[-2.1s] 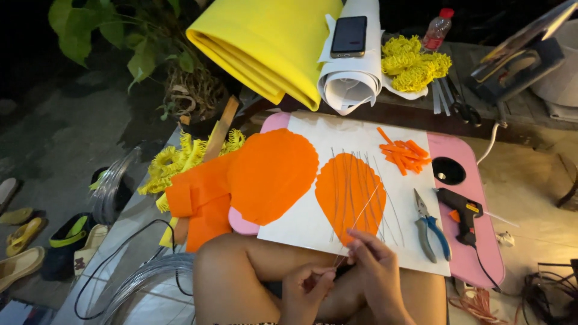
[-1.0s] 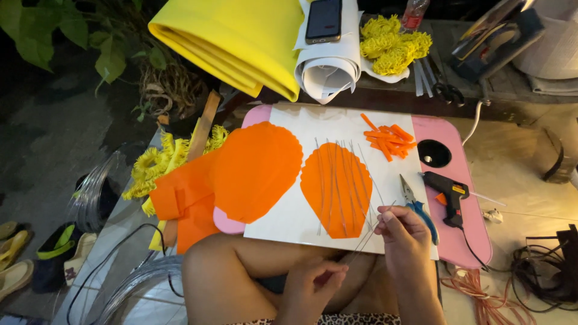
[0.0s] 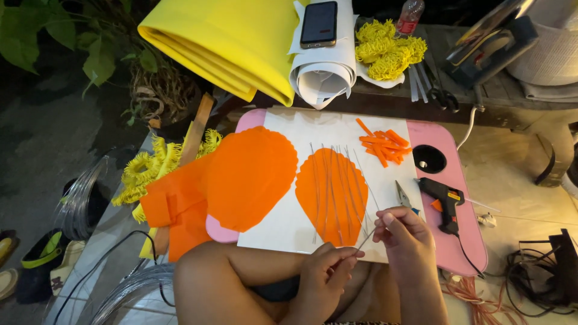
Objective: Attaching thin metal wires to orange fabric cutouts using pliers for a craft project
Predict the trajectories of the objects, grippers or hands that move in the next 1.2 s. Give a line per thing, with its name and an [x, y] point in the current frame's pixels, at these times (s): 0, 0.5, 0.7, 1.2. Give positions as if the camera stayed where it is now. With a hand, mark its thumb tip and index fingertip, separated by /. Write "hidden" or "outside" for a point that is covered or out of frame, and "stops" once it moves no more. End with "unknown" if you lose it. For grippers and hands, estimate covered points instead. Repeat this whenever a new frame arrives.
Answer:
left hand: [353, 263]/[361, 257] [356, 263]/[364, 262] [361, 252]/[367, 242] [353, 276]/[352, 273]

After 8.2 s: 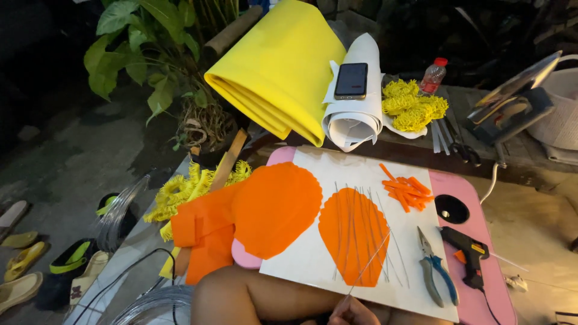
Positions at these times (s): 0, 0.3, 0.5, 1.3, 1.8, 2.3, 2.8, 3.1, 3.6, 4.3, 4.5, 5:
thin metal wire strands: [364, 271] [363, 271] [360, 269] [288, 254] [290, 244] [287, 246] [292, 248] [294, 252] [293, 256] [294, 260] stops
right hand: [333, 316]/[339, 318] [330, 314]/[339, 318] [331, 310]/[335, 313] [324, 268]/[320, 259] [329, 248]/[332, 229] [354, 240]/[357, 228] [399, 254]/[400, 244] [400, 253]/[399, 247] [393, 250]/[398, 245] [384, 247]/[390, 242] [384, 246]/[387, 247] [375, 246]/[381, 250]

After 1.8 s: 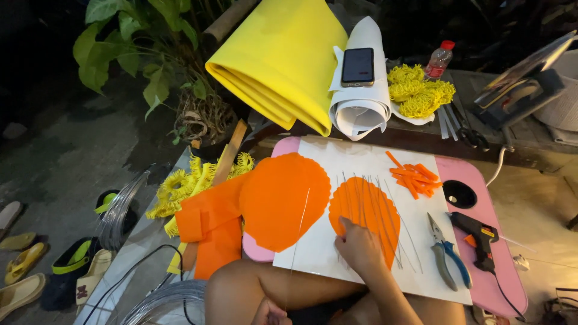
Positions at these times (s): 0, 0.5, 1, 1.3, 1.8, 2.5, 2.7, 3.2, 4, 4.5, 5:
thin metal wire strands: [298, 237] [296, 238] [300, 240] [302, 245] [305, 248] [306, 253] [306, 253] [306, 254] [305, 258] [307, 258] [308, 252]
left hand: [283, 319]/[280, 312] [286, 321]/[277, 321] [284, 323]/[278, 319] [286, 322]/[280, 317] [286, 322]/[282, 323] outside/[285, 324] outside/[285, 324] outside outside outside [299, 298]/[297, 294]
right hand: [342, 239]/[344, 220] [368, 231]/[370, 218] [413, 242]/[413, 232] [414, 241]/[413, 235] [407, 238]/[412, 233] [399, 236]/[404, 231] [399, 235]/[402, 236] [391, 236]/[396, 239] [365, 242]/[369, 242] [353, 244]/[354, 245] [431, 262]/[455, 243]

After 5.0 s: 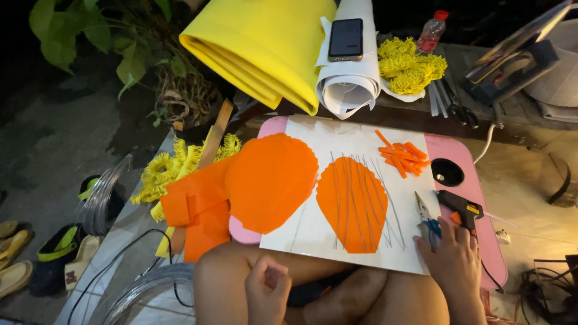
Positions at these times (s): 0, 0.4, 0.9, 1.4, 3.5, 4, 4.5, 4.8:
blue-handled needle-nose pliers: [430, 224] [430, 226] [318, 285] [313, 275] hidden hidden hidden [438, 206]
thin metal wire strands: [295, 233] [308, 220] [314, 227] [331, 233] [295, 277] [288, 287] [243, 266] [278, 258]
left hand: [285, 278]/[284, 275] [291, 260]/[290, 261] [297, 262]/[296, 261] [307, 275]/[298, 273] [288, 278]/[291, 280] [283, 265]/[287, 261] [242, 266]/[246, 261] [294, 249]/[298, 245]
right hand: [417, 241]/[442, 222] [438, 234]/[429, 227] [320, 308]/[306, 286] [312, 292]/[306, 266] unknown

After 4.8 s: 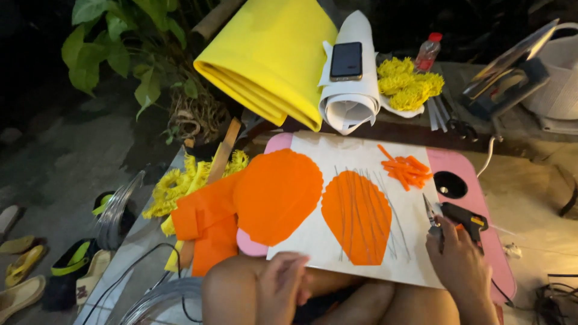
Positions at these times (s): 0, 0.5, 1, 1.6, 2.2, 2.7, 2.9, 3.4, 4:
blue-handled needle-nose pliers: [435, 226] [432, 242] stops
thin metal wire strands: [284, 276] [350, 260] [373, 267] [373, 270] [378, 274] [371, 277] [368, 273] [371, 272] [379, 272]
left hand: [300, 266]/[303, 263] [348, 268]/[354, 265] [362, 278]/[367, 276] [365, 280]/[369, 276] [369, 286]/[374, 282] [364, 285]/[363, 284] [364, 285]/[363, 288] [366, 282]/[368, 285] [364, 285]/[367, 281]
right hand: [430, 244]/[441, 222] [424, 253]/[438, 238] [384, 257]/[381, 252] [379, 265]/[378, 255] [384, 266]/[382, 260] [376, 273]/[377, 268] [374, 276]/[373, 272] [379, 278]/[379, 275] [389, 273]/[394, 271]

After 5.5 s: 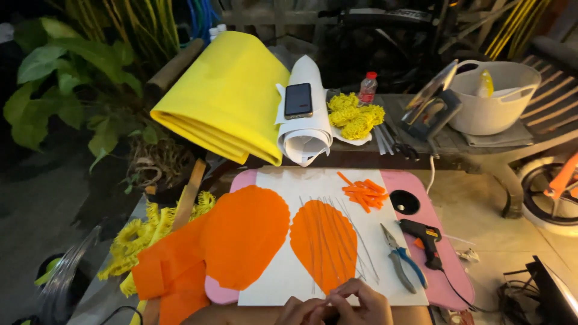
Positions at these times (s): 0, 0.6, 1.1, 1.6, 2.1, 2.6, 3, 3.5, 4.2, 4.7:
thin metal wire strands: [327, 300] [330, 303] [338, 299] [341, 295] [350, 299] [346, 290] [343, 289] [337, 302] stops
left hand: [324, 314]/[323, 304] [314, 307]/[314, 307] [304, 308]/[305, 305] [293, 311]/[295, 308] outside/[296, 319] [305, 323]/[310, 319] [322, 314]/[328, 306] [325, 317]/[330, 309] [321, 322]/[324, 313] [322, 312]/[320, 314]
right hand: [334, 299]/[338, 300] [341, 298]/[348, 302] [362, 294]/[366, 297] [376, 284]/[379, 288] [394, 285]/[398, 288] [380, 271]/[382, 269] [361, 278]/[364, 275] [360, 281]/[362, 280] [368, 282]/[368, 283] [364, 287]/[365, 285]

